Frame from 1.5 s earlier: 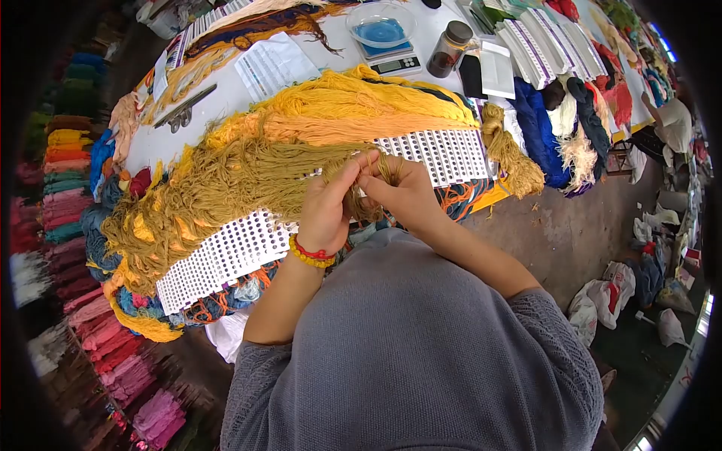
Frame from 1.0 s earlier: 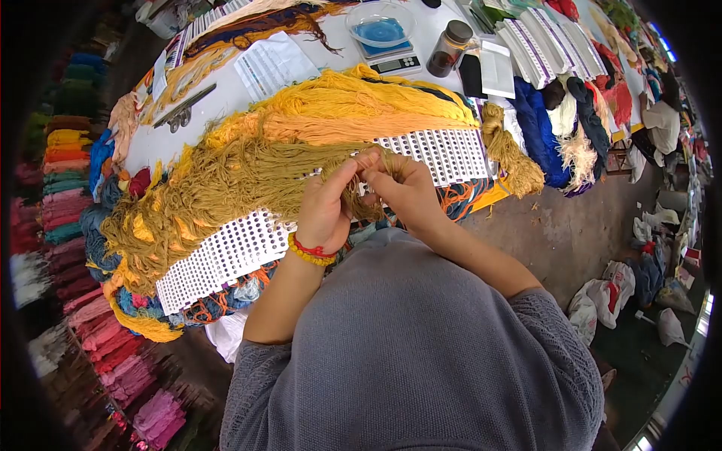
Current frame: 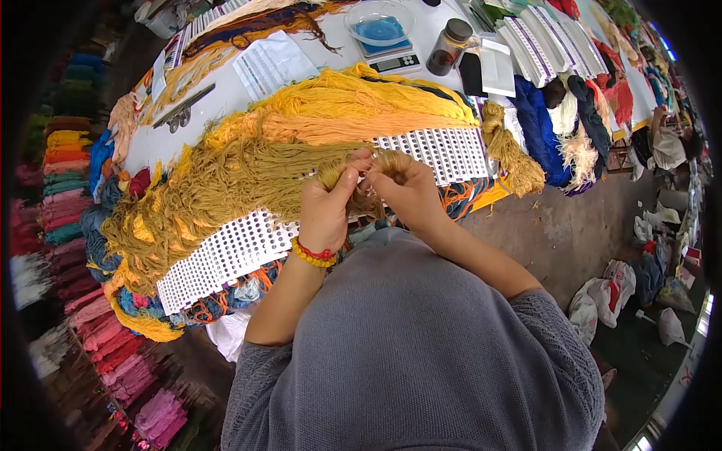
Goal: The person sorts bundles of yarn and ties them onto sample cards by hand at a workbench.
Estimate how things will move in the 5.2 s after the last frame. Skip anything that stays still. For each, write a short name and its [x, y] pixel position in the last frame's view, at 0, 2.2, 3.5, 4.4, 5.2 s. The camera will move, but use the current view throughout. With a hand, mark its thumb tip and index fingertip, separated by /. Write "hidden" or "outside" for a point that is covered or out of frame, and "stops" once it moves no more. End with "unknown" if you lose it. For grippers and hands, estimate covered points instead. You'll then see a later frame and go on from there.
olive-gold yarn bundle: [331, 174] [295, 152] [334, 146] [342, 146] [330, 146]
left hand: [352, 167]/[365, 160] [326, 147]/[335, 147] [371, 141]/[369, 146] [369, 127]/[380, 130] [324, 149]/[330, 149]
right hand: [370, 176]/[369, 176] [437, 119]/[434, 121] [394, 138]/[399, 132] [399, 139]/[403, 138] [385, 146]/[388, 134]

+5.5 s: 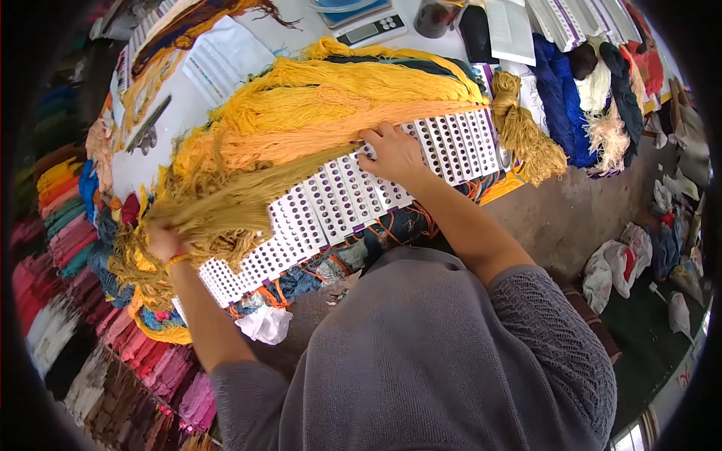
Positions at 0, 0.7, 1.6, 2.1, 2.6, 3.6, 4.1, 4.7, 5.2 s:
olive-gold yarn bundle: [243, 197] [265, 275] [241, 305] [245, 300] [240, 300] [248, 305] [241, 303] [242, 301] [235, 315]
left hand: [161, 219]/[166, 215] [270, 268]/[317, 229] [261, 324]/[271, 286] [279, 314]/[273, 278] [264, 307]/[270, 277] [252, 321]/[300, 284] [241, 304]/[273, 283] [261, 314]/[271, 287] [232, 308]/[279, 292]
right hand: [365, 156]/[365, 137] [322, 270]/[313, 259] [305, 310]/[299, 304] [300, 312]/[303, 305] [312, 315]/[300, 311] [296, 309]/[299, 304] [302, 304]/[302, 308] [310, 299]/[305, 300] [299, 316]/[287, 309]

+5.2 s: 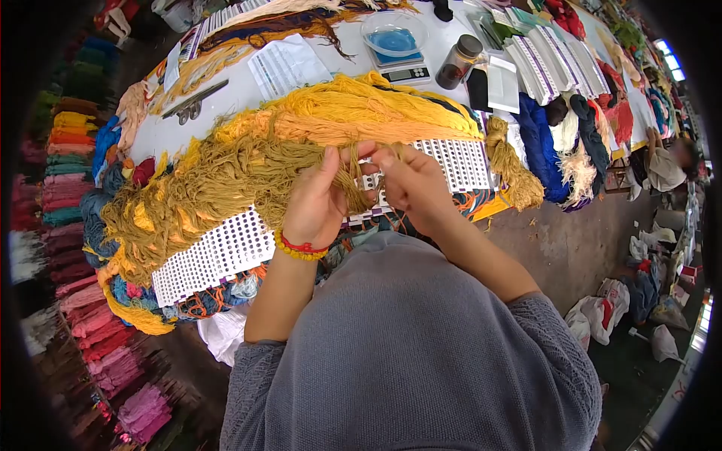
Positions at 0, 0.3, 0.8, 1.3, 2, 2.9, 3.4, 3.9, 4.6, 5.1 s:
olive-gold yarn bundle: [320, 160] [323, 160] [326, 164] [324, 160] [327, 166] [328, 166] [326, 164] [352, 174] [335, 148] [317, 136]
left hand: [329, 145]/[369, 147] [338, 146]/[374, 147] [356, 160]/[363, 147] [342, 151]/[372, 155] [353, 158]/[370, 156] [357, 161]/[370, 158] [348, 156]/[364, 156] [323, 159]/[331, 171] [131, 204]/[135, 198] [278, 157]/[267, 137]
right hand: [386, 156]/[370, 161] [367, 177]/[361, 179] [372, 179]/[370, 184] [398, 153]/[381, 154] [371, 175]/[364, 172] [378, 165]/[371, 161] [372, 174]/[370, 172] [423, 142]/[428, 141] [580, 124]/[577, 125] [520, 110]/[516, 108]

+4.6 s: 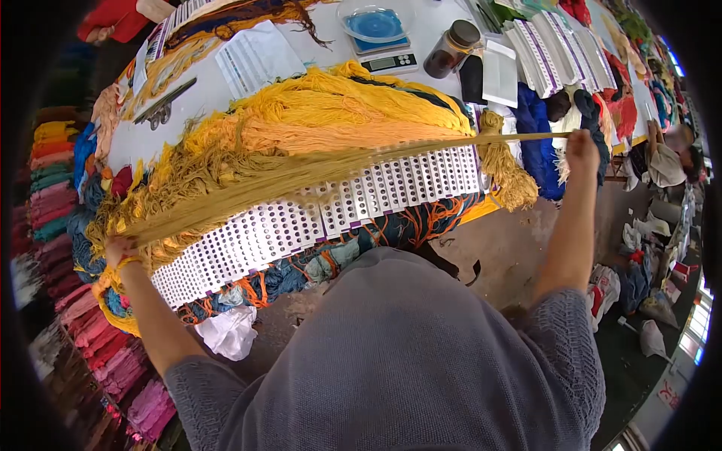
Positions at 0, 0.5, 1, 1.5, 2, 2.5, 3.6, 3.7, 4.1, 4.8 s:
olive-gold yarn bundle: [299, 178] [280, 161] [285, 165] [312, 154] [318, 157] [323, 155] [318, 153] [322, 150] [332, 149] [311, 153]
left hand: [109, 236]/[112, 228] [242, 183]/[229, 160] [209, 175]/[202, 173] [367, 130]/[368, 139] [376, 150]/[380, 160] [382, 152]/[387, 151] [366, 146]/[362, 150] [365, 140]/[368, 146] [378, 140]/[388, 144] [294, 155]/[293, 159]
right hand: [586, 129]/[582, 131] [520, 114]/[515, 111] [408, 149]/[410, 152] [392, 150]/[393, 150] [390, 151]/[391, 151] [387, 157]/[392, 148] [393, 154]/[397, 146] [393, 154]/[397, 147] [388, 159]/[393, 151] [382, 158]/[385, 144]

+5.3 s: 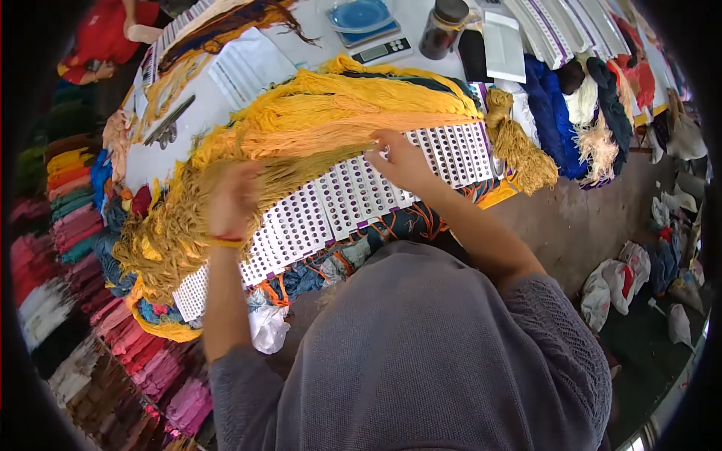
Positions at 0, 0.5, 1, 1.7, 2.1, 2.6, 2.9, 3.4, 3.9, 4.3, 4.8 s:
olive-gold yarn bundle: [276, 175] [290, 206] [273, 234] [275, 244] [277, 245] [276, 244] [277, 245] [281, 250] [273, 252] [275, 247] [282, 246]
left hand: [234, 170]/[249, 164] [298, 205]/[325, 186] [298, 252]/[294, 207] [307, 268]/[286, 210] [306, 270]/[289, 216] [302, 265]/[301, 217] [302, 263]/[304, 221] [302, 259]/[316, 237] [287, 253]/[316, 236] [294, 249]/[308, 231] [302, 247]/[313, 234]
right hand: [371, 158]/[376, 144] [341, 213]/[335, 207] [330, 255]/[322, 249] [329, 261]/[330, 266] [330, 263]/[332, 261] [331, 268]/[326, 265] [332, 267]/[330, 267] [344, 258]/[338, 273] [322, 261]/[319, 254] [317, 259]/[314, 259] [319, 251]/[321, 256]

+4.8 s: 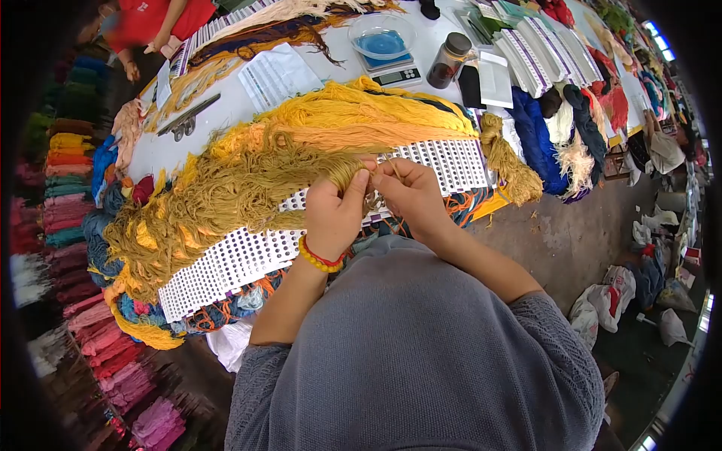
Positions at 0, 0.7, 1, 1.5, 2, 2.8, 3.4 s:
olive-gold yarn bundle: [342, 173] [330, 167] [329, 166] [336, 171] [340, 180] [335, 172] [335, 179]
left hand: [362, 172]/[370, 165] [346, 163]/[362, 161] [343, 159]/[367, 157] [354, 165]/[372, 159] [326, 159]/[357, 160] [343, 162]/[375, 159] [359, 174]/[367, 165]
right hand: [376, 177]/[376, 183] [390, 167]/[381, 173] [380, 172]/[367, 169] [369, 180]/[365, 181] [401, 161]/[379, 164] [366, 182]/[363, 184] [374, 176]/[373, 177]

